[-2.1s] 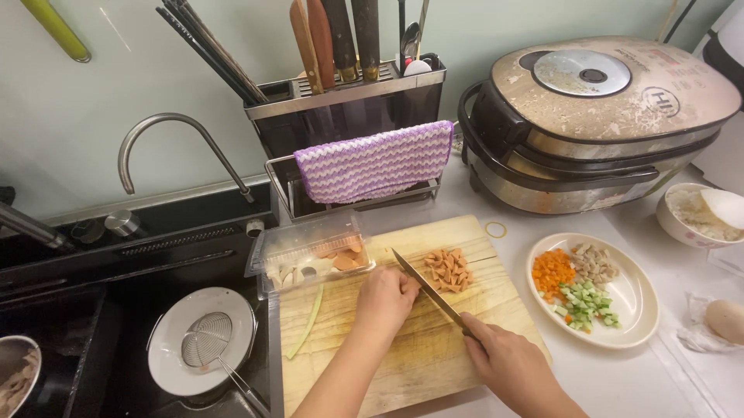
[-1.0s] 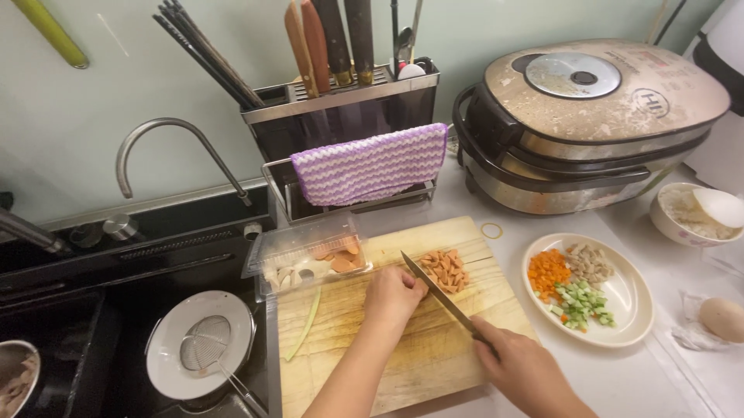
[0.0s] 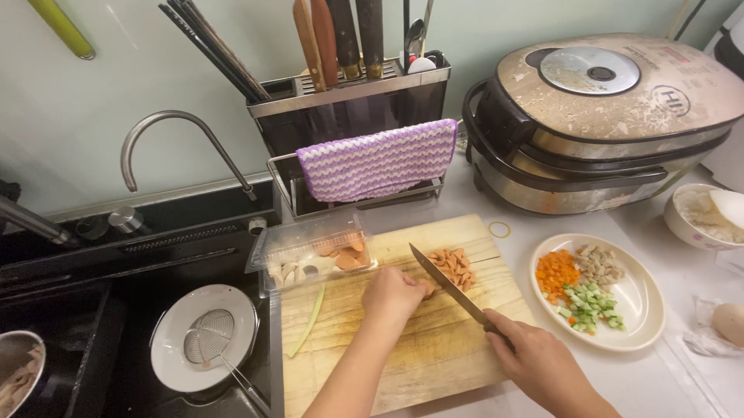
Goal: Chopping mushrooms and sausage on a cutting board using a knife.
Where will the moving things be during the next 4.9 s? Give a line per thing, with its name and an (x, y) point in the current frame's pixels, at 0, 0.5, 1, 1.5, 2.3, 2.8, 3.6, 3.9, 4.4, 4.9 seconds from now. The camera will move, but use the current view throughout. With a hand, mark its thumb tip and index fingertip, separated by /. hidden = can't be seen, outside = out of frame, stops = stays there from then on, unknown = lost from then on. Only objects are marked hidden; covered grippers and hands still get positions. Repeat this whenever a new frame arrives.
kitchen knife with dark wooden handle: (465, 303) (453, 308) (463, 303) (457, 305) (453, 306) (466, 305) (499, 295) (502, 272) (492, 266) (489, 266)
pile of chopped sausage: (452, 268) (452, 268) (452, 268) (452, 268) (452, 268) (452, 268) (454, 270) (450, 266) (462, 268) (447, 246)
left hand: (428, 287)/(415, 295) (424, 284)/(424, 299) (419, 282)/(417, 300) (419, 287)/(417, 299) (417, 284)/(419, 302) (423, 284)/(420, 297) (444, 259)/(448, 249) (479, 306)/(428, 231) (477, 274)/(466, 258) (470, 238)/(461, 238)
right hand: (491, 339)/(485, 311) (474, 348)/(470, 317) (492, 336)/(482, 308) (487, 333)/(475, 306) (480, 342)/(475, 313) (493, 340)/(485, 312) (531, 324)/(521, 293) (523, 299)/(525, 280) (506, 287)/(508, 265) (517, 272)/(517, 250)

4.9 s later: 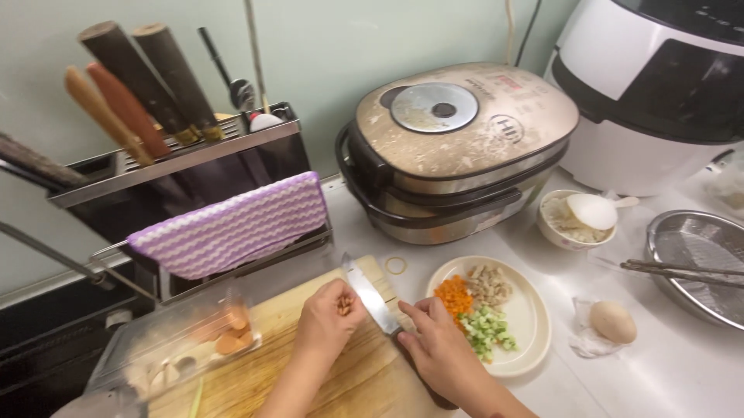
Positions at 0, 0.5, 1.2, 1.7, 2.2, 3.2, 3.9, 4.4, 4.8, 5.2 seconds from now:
pile of chopped sausage: (345, 305) (538, 295) (523, 315) stops
small handful of chopped sausage bits: hidden (339, 340) (339, 340) (319, 357) (328, 338) hidden hidden hidden hidden hidden
left hand: (357, 301)/(348, 303) (546, 292)/(538, 288) (423, 274)/(426, 267) (311, 363)/(296, 312) (324, 339)/(321, 314) (374, 324)/(390, 301) (330, 364)/(331, 355) (316, 347)/(321, 331) (329, 358)/(332, 345) (332, 343)/(337, 340)
right hand: (404, 334)/(403, 307) (549, 291)/(539, 281) (464, 303)/(457, 291) (323, 371)/(306, 344) (335, 345)/(319, 330) (458, 310)/(450, 300) (353, 348)/(336, 340) (364, 360)/(347, 353) (381, 366)/(352, 362) (375, 367)/(367, 366)

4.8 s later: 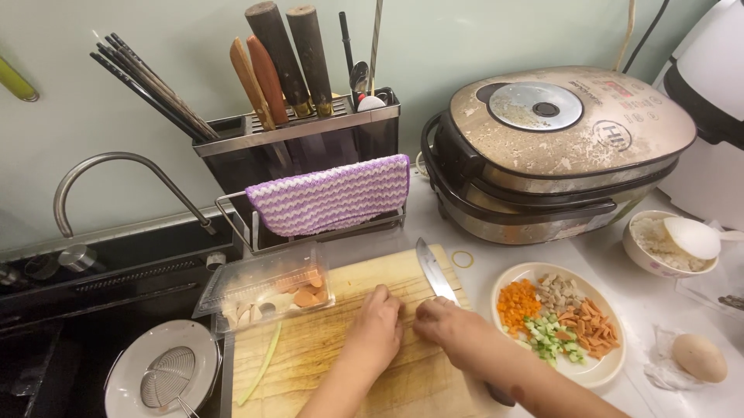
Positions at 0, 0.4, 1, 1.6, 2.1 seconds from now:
left hand: (396, 322)/(399, 311) (399, 310)/(403, 309) (393, 317)/(398, 318) (427, 312)/(425, 306) (574, 303)/(581, 299)
right hand: (445, 338)/(418, 329) (437, 339)/(429, 337) (442, 345)/(425, 339) (483, 312)/(470, 302) (613, 318)/(600, 304)

